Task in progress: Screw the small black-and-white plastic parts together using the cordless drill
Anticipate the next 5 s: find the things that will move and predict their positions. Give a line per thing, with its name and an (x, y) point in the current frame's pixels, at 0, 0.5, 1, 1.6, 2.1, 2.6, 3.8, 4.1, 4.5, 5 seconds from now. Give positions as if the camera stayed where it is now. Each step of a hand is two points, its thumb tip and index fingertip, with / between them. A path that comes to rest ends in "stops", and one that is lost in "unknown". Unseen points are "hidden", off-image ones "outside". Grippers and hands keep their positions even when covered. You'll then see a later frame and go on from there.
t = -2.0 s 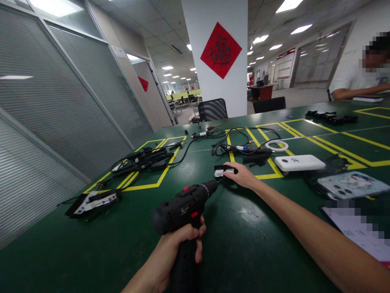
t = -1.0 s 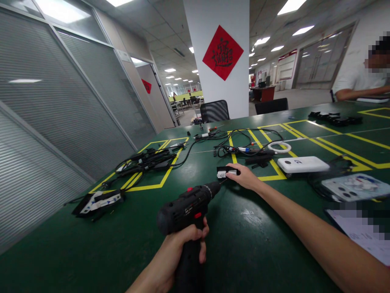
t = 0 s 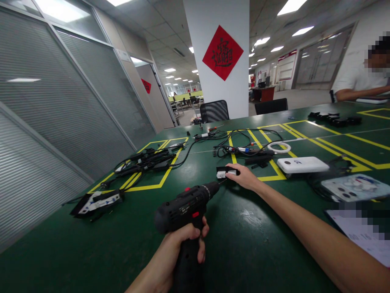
black cordless drill: (186, 220) (186, 220) (186, 219) (185, 218) (187, 219) (187, 220) (184, 233) (207, 248) (236, 266) (235, 269)
left hand: (199, 230)/(207, 224) (199, 228)/(206, 223) (198, 229)/(205, 224) (197, 228)/(204, 223) (198, 228)/(205, 223) (199, 230)/(206, 224) (203, 244)/(206, 231) unknown

